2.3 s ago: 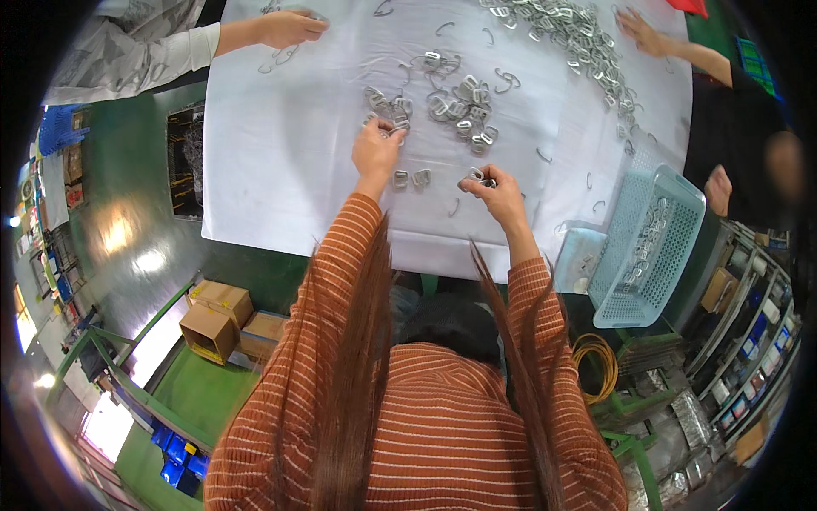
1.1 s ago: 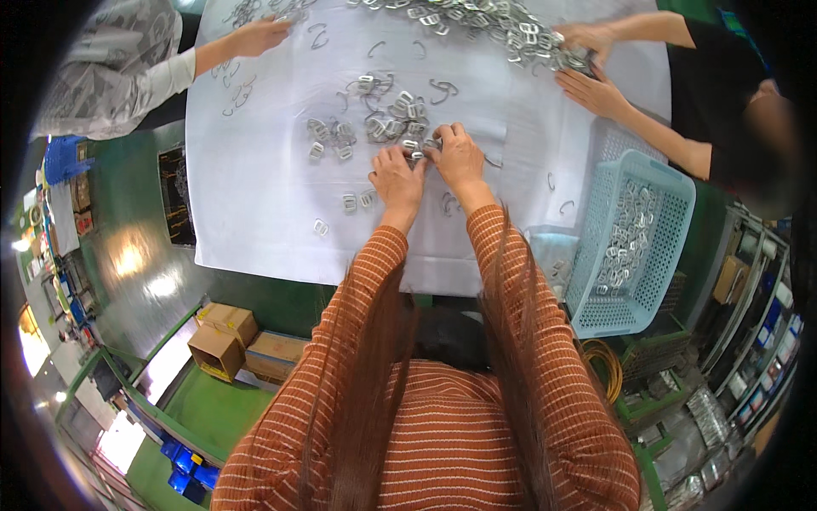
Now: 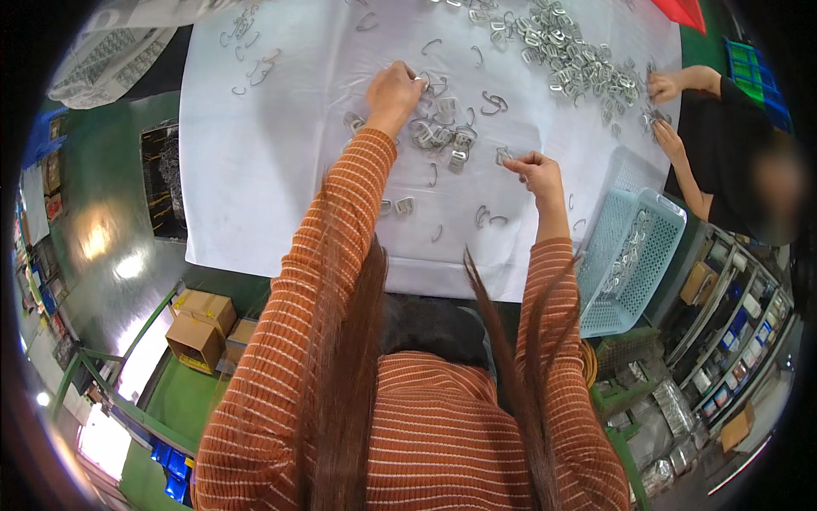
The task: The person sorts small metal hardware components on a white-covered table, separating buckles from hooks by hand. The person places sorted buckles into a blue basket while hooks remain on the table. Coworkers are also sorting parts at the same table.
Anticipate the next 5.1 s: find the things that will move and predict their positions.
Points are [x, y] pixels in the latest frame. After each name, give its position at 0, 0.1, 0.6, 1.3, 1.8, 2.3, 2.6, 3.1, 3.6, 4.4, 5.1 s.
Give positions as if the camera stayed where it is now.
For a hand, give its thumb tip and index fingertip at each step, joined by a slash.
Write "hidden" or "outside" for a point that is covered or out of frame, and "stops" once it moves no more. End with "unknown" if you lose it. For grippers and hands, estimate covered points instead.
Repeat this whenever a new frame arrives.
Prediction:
handful of silver buckles: [508, 158] [513, 166] [456, 105] [426, 133] [440, 134] [425, 145] [392, 111] [416, 117] [460, 130] [444, 163] [635, 273]
handful of silver buckles: [420, 80] [415, 94] [320, 137] [327, 138] [304, 149] [334, 128] [306, 141] [302, 164] [342, 154] [372, 161] [615, 241]
left hand: [423, 82]/[404, 78] [421, 90]/[407, 88] [323, 113]/[332, 115] [345, 137]/[340, 138] [302, 127]/[315, 124] [341, 123]/[332, 125] [325, 136]/[321, 140] [305, 133]/[316, 137] [358, 155]/[343, 148] [395, 157]/[404, 159] [625, 253]/[620, 249]
right hand: [505, 160]/[517, 164] [507, 163]/[517, 167] [450, 110]/[460, 106] [420, 131]/[437, 130] [425, 141]/[436, 132] [409, 126]/[405, 134] [387, 109]/[387, 103] [408, 91]/[390, 86] [453, 102]/[444, 99] [452, 141]/[436, 147] [645, 267]/[640, 257]

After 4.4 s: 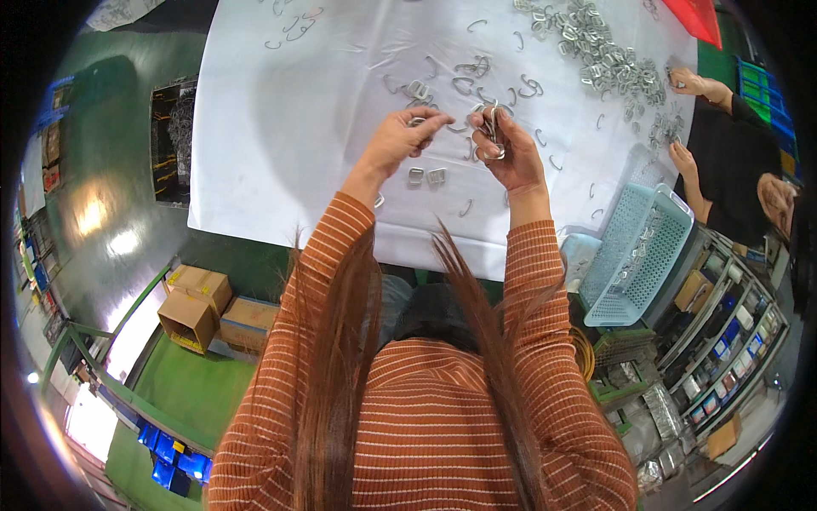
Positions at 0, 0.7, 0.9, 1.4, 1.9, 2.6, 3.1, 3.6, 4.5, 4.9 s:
handful of silver buckles: [493, 132] [654, 260] [664, 286] [630, 287] hidden hidden hidden hidden hidden hidden
handful of silver buckles: [417, 123] [638, 228] [659, 251] [658, 266] hidden hidden hidden hidden hidden hidden
handful of silver buckles: hidden hidden hidden hidden [482, 116] [520, 137] [522, 141] [425, 112] [551, 207] [650, 267]
handful of silver buckles: hidden hidden hidden hidden [416, 106] [441, 112] [402, 97] [362, 197] [492, 186] hidden
left hand: [443, 121]/[449, 125] [645, 241]/[640, 237] [666, 260]/[661, 257] [666, 266]/[661, 261] [402, 116]/[400, 107] [440, 108]/[445, 101] [412, 97]/[405, 96] [381, 199]/[367, 193] [501, 193]/[496, 186] [618, 206]/[626, 197]
right hand: [503, 111]/[486, 115] [663, 255]/[659, 245] [669, 285]/[670, 274] [631, 292]/[632, 284] [579, 195]/[579, 189] [517, 123]/[518, 122] [520, 132]/[516, 130] [426, 125]/[434, 120] [540, 205]/[547, 201] [644, 257]/[651, 255]

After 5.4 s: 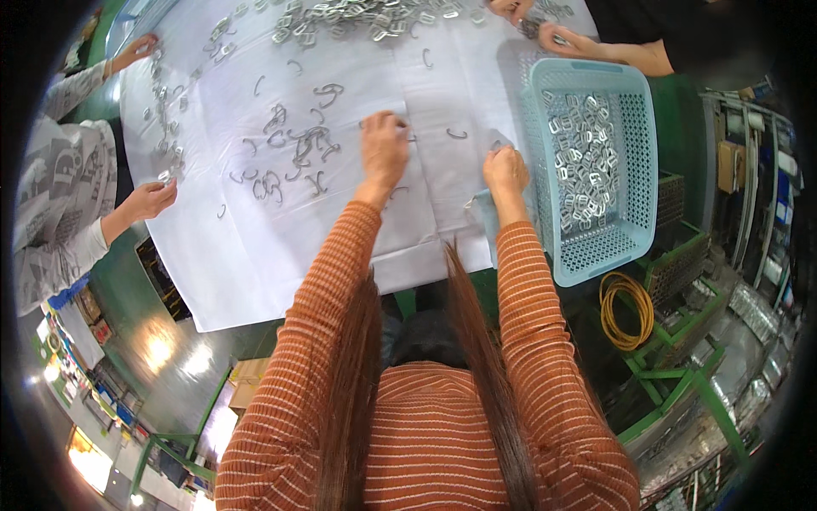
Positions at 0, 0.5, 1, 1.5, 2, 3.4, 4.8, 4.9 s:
pile of curved metal hooks: [295, 151] [295, 151] [295, 151] [295, 151] [277, 198] [286, 189] [198, 245] [198, 245]
left hand: [407, 134]/[403, 127] [395, 198]/[390, 187] [334, 228]/[326, 216] [381, 226]/[361, 204] [295, 217]/[266, 215] [308, 207]/[279, 203] [337, 228]/[337, 204] [294, 211]/[283, 187]
right hand: [482, 152]/[490, 153] [422, 71]/[436, 68] [407, 144]/[414, 135] [363, 120]/[376, 86] [339, 159]/[336, 136] [263, 103]/[256, 77] [293, 207]/[295, 180] [328, 218]/[336, 195]

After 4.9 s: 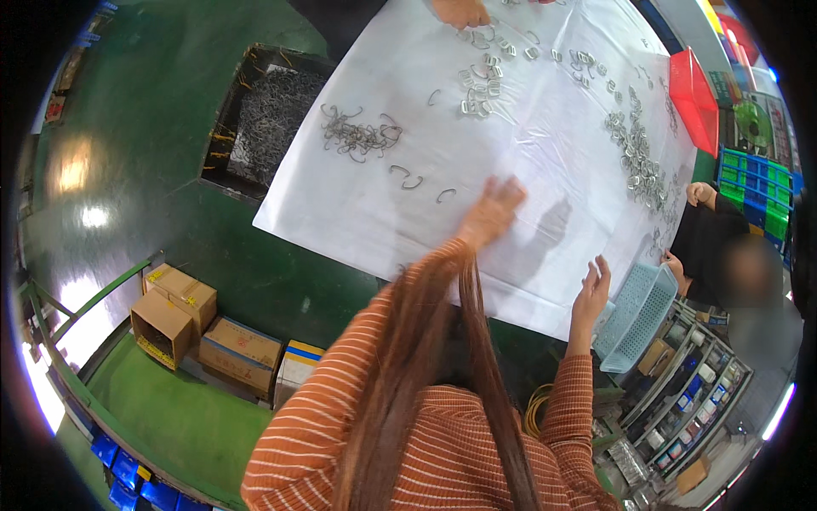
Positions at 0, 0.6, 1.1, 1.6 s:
pile of curved metal hooks: [359, 133] [316, 139] hidden hidden
left hand: [515, 220]/[525, 198] [375, 137]/[369, 108] [319, 136]/[316, 108] [512, 167]/[524, 146]
right hand: [592, 268]/[597, 258] [554, 271]/[550, 265] [572, 288]/[568, 284] [578, 252]/[585, 241]

